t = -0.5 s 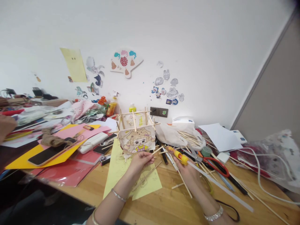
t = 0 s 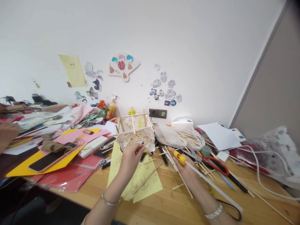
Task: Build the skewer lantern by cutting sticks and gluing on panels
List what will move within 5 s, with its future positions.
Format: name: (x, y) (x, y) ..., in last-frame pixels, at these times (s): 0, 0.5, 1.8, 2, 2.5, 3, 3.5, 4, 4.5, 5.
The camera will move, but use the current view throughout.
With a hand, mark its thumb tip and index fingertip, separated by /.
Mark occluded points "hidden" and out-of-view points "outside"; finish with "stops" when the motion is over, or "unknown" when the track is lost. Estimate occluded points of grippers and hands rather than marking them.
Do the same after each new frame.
short wooden stick: hidden hidden (122, 133) (122, 133) (122, 133) (122, 133) (122, 133) (118, 134) (114, 134) (114, 134)
left hand: (145, 148)/(145, 149) (148, 129)/(145, 132) (150, 127)/(147, 131) (150, 127)/(147, 131) (147, 128)/(147, 130) (146, 128)/(147, 130) (149, 128)/(147, 129) (146, 130)/(143, 130) (143, 164)/(145, 165) (146, 160)/(148, 162)

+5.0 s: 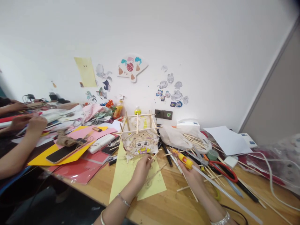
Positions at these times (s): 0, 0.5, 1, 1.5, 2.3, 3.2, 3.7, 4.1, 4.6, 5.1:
yellow hot glue gun: (184, 159) (181, 161) (179, 163) (176, 165) (179, 163) (184, 159) (183, 160) stops
short wooden stick: (153, 156) (157, 164) (156, 157) (160, 155) (159, 154) (155, 153) (154, 151) stops
left hand: (151, 159)/(153, 161) (151, 164)/(152, 168) (153, 159)/(151, 164) (156, 157)/(154, 163) (156, 157)/(154, 163) (152, 154)/(150, 160) (151, 154)/(150, 156) (151, 154)/(150, 154) (148, 151)/(149, 150) (148, 152)/(149, 154)
right hand: (179, 161)/(178, 160) (177, 162)/(178, 164) (173, 166)/(173, 165) (171, 168)/(170, 164) (175, 165)/(174, 162) (179, 160)/(177, 159) (178, 160)/(177, 160) (178, 161)/(177, 159) stops

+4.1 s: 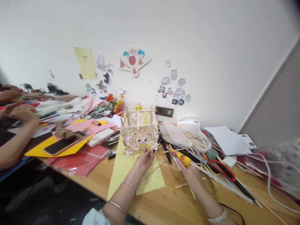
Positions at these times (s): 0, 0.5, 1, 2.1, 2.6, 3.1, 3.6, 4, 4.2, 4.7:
yellow hot glue gun: (183, 158) (182, 158) (181, 159) (183, 157) (193, 151) (196, 151) stops
short wooden stick: (154, 148) (154, 147) (153, 147) (166, 151) hidden hidden hidden hidden hidden hidden
left hand: (150, 150)/(150, 150) (148, 147)/(149, 146) (148, 148)/(149, 150) (167, 152)/(165, 151) (157, 145)/(162, 142) (158, 144)/(162, 137) (157, 144)/(161, 149) (157, 143)/(161, 147) (157, 144)/(161, 147) (158, 141)/(160, 143)
right hand: (178, 158)/(176, 156) (177, 158)/(176, 157) (176, 159)/(176, 156) (178, 158)/(176, 157) (187, 151)/(185, 150) (190, 150)/(186, 151) (189, 151)/(187, 152) stops

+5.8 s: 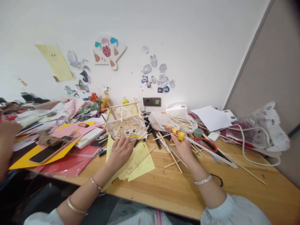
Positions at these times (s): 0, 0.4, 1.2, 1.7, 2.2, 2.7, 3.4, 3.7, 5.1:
yellow hot glue gun: (177, 133) (175, 136) hidden hidden (176, 136) (179, 134) (181, 133) (183, 132) (172, 138)
skewer lantern with drawn paper panels: (125, 121) (125, 121) (125, 121) (125, 124) (131, 124) (135, 116) (130, 98) (126, 116) (124, 138)
left hand: (131, 145)/(135, 141) (139, 147)/(143, 136) (138, 146)/(142, 136) (112, 119)/(110, 119) (119, 117)/(113, 121) (128, 101)/(127, 111) (116, 78)/(119, 90) (94, 110)/(100, 119) (112, 138)/(112, 138)

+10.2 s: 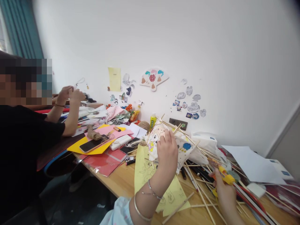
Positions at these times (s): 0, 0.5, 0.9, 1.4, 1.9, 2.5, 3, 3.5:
left hand: (168, 142)/(171, 131) (164, 145)/(169, 131) (161, 147)/(161, 140) (159, 145)/(161, 139) (165, 147)/(167, 139) (171, 159)/(176, 148) (175, 159)/(179, 149) (177, 158)/(180, 149)

